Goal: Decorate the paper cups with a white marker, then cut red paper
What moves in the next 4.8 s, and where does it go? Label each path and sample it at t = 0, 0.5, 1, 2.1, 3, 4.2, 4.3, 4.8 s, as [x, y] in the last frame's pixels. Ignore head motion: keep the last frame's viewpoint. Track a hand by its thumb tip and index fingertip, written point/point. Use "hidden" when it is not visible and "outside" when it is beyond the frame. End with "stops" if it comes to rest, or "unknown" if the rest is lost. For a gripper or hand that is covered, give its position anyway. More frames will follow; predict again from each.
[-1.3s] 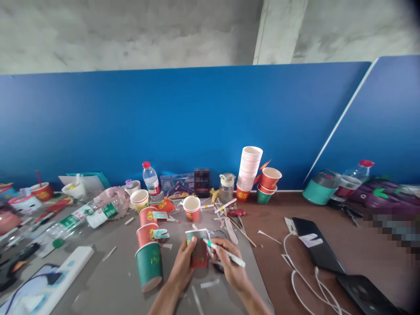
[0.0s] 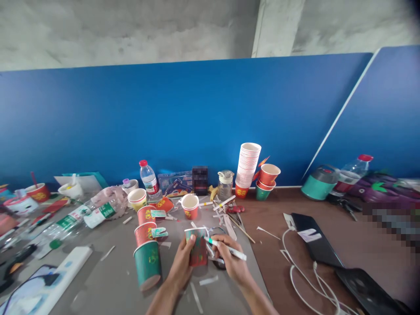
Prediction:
white marker with green tip: [226, 249] [224, 249] [223, 251] [226, 246] [219, 253] [221, 255] [220, 257] [219, 258]
right hand: [216, 243]/[211, 246] [216, 244]/[211, 248] [215, 244]/[210, 249] [217, 242]/[212, 245] [212, 249]/[207, 254] [215, 254]/[209, 260] stops

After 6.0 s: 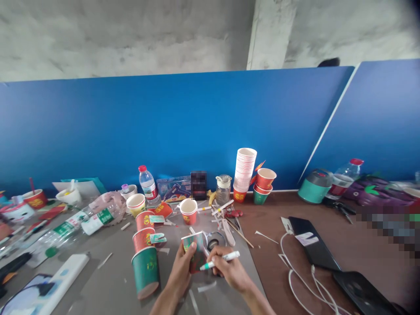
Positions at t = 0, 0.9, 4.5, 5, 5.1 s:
white marker with green tip: [220, 261] [226, 246] [223, 249] [221, 253] [226, 246]
right hand: [213, 256]/[210, 263] [218, 237]/[215, 246] [214, 242]/[212, 251] [213, 242]/[211, 252] [216, 239]/[213, 247]

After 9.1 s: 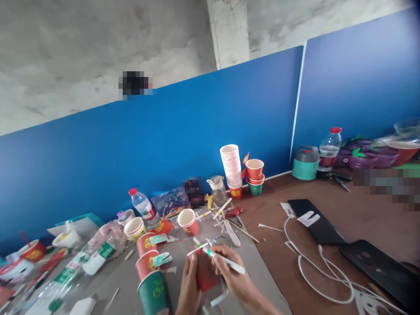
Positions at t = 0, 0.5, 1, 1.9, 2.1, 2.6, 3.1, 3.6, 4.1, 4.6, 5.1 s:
white marker with green tip: [225, 261] [221, 269] [224, 260] [225, 262] [224, 264] [226, 258] [227, 253] [228, 255] [229, 253] stops
left hand: [195, 254]/[201, 250] [209, 264]/[200, 243] [200, 260]/[204, 254] [197, 260]/[202, 252] [198, 259]/[202, 253] stops
right hand: [214, 253]/[210, 257] [210, 266]/[204, 266] [216, 253]/[210, 255] [215, 258]/[209, 255] [214, 257]/[210, 264] [216, 250]/[214, 258] [218, 248]/[215, 252] [218, 249]/[216, 254] [219, 247]/[218, 254] stops

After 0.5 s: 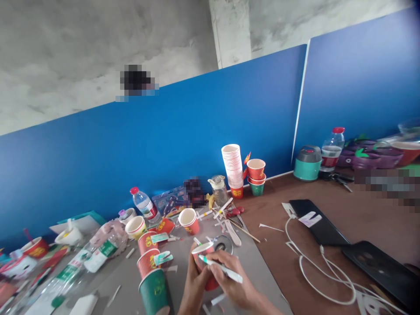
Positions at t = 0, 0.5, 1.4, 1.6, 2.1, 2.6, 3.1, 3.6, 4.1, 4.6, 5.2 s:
white marker with green tip: [221, 269] [225, 259] [226, 261] [225, 263] [227, 258] [228, 253] [229, 254] [230, 253] [229, 251] stops
left hand: [210, 263]/[200, 243] [200, 259]/[205, 253] [198, 259]/[202, 251] [198, 258]/[203, 252] stops
right hand: [211, 266]/[205, 265] [217, 253]/[211, 254] [216, 258]/[210, 254] [215, 257]/[211, 263] [216, 250]/[215, 258] [219, 248]/[216, 251] [218, 248]/[217, 254] [220, 247]/[218, 253] [221, 247]/[218, 249] [221, 245]/[219, 251] [222, 244]/[220, 248]

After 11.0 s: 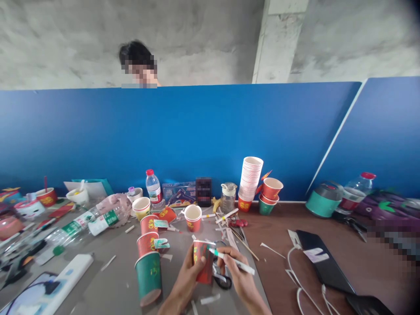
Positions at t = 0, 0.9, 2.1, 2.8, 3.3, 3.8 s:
white marker with green tip: [232, 261] [233, 259] [233, 263] [233, 265] [233, 270] [235, 269]
left hand: [203, 256]/[201, 240] [204, 259]/[201, 241] [206, 261]/[201, 239] [207, 263]/[201, 239] stops
right hand: [224, 253]/[218, 254] [224, 254]/[218, 254] [223, 257]/[217, 257] [223, 260]/[217, 257] [223, 263]/[217, 261] [223, 262]/[217, 264]

